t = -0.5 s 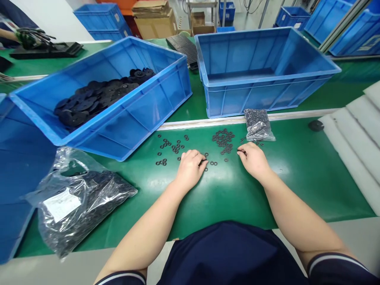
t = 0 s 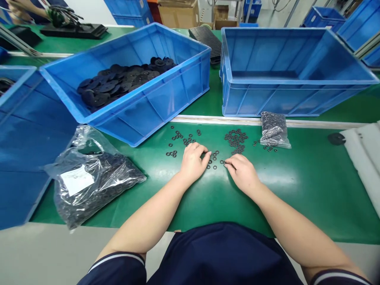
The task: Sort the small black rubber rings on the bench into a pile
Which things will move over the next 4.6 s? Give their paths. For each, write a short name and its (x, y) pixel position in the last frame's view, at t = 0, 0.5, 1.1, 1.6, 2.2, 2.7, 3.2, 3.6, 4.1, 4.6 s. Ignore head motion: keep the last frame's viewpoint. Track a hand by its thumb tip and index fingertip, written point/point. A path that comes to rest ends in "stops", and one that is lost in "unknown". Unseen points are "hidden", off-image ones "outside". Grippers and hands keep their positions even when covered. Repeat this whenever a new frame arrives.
small black rubber ring: (221, 162) (222, 162) (242, 159) (242, 159) (242, 159) hidden hidden hidden hidden hidden
small black rubber ring: (215, 167) (215, 167) (215, 167) (215, 167) (215, 167) (215, 167) (215, 167) (220, 164) (228, 160) (242, 159)
left hand: (210, 152)/(208, 154) (201, 147)/(199, 147) (207, 151)/(198, 138) (208, 151)/(200, 139) (209, 153)/(203, 140) (210, 154)/(205, 141) (213, 157)/(200, 136) (212, 154)/(200, 136) stops
right hand: (227, 165)/(223, 165) (225, 165)/(223, 168) (257, 147)/(256, 141) (251, 147)/(249, 140) (250, 148)/(247, 145) (246, 157)/(243, 158) (231, 165)/(228, 165) (223, 163)/(219, 163) (229, 160)/(226, 160) (253, 149)/(252, 147)

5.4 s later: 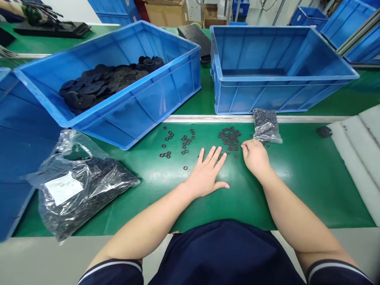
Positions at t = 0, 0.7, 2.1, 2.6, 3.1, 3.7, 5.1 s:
bunch of small black rubber rings: (207, 161) (209, 163) (206, 160) (206, 160) (206, 160) (206, 160) (207, 147)
left hand: (230, 186)/(227, 154) (220, 174)/(210, 143) (203, 148)/(192, 136) (200, 148)/(194, 140) (187, 146)/(185, 141) (191, 146)/(188, 141) (212, 153)/(202, 136)
right hand: (244, 145)/(241, 147) (243, 148)/(240, 148) (227, 159)/(226, 153) (227, 162)/(224, 157) (272, 144)/(269, 137) (264, 145)/(263, 145) (247, 162)/(244, 157)

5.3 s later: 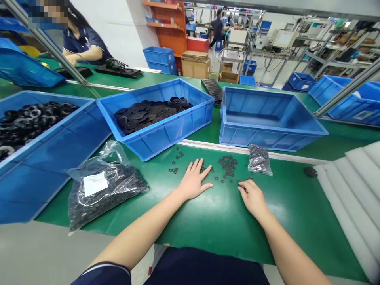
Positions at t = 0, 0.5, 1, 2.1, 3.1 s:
bunch of small black rubber rings: (207, 170) (206, 175) (206, 178) (204, 180) (194, 176)
left hand: (212, 186)/(211, 167) (214, 197)/(213, 174) (215, 197)/(217, 175) (209, 185)/(210, 174) (223, 195)/(220, 171)
right hand: (241, 187)/(238, 186) (234, 189)/(232, 190) (218, 179)/(217, 181) (238, 179)/(235, 178) (241, 177)/(239, 179)

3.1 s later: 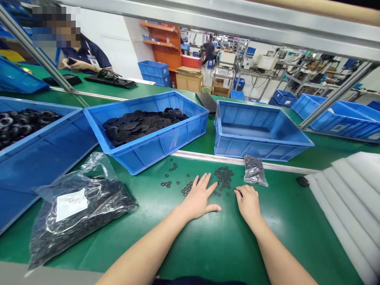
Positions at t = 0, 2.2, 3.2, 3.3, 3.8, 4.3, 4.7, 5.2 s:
bunch of small black rubber rings: (188, 189) (193, 191) (201, 189) (202, 190) (202, 200) stops
left hand: (221, 210)/(217, 183) (233, 212)/(232, 200) (205, 202)/(207, 186) (206, 206)/(207, 188) (206, 207)/(204, 188) (206, 204)/(207, 199) stops
right hand: (237, 189)/(235, 191) (218, 185)/(220, 181) (240, 201)/(237, 199) (236, 206)/(232, 203) (232, 210)/(229, 210) (224, 206)/(223, 206) (217, 200)/(215, 201) (217, 202)/(216, 201)

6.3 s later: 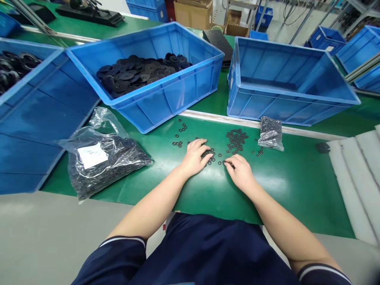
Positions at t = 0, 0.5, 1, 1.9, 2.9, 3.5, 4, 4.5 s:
right hand: (227, 163)/(224, 164) (225, 165)/(224, 166) (229, 163)/(228, 163) (256, 154)/(253, 153) (262, 155)/(260, 155) (220, 163)/(219, 164) (222, 164)/(222, 167) (252, 156)/(252, 154)

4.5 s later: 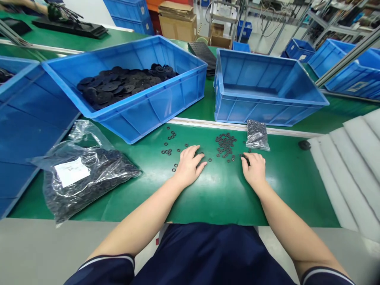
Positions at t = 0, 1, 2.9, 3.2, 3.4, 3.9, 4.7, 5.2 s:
left hand: (205, 163)/(205, 158) (196, 154)/(192, 146) unknown
right hand: (241, 158)/(241, 156) (238, 164)/(234, 160) (246, 160)/(244, 159) (227, 165)/(225, 165) (217, 164)/(215, 165) (213, 168)/(210, 165) (241, 159)/(238, 156) (240, 154)/(239, 154)

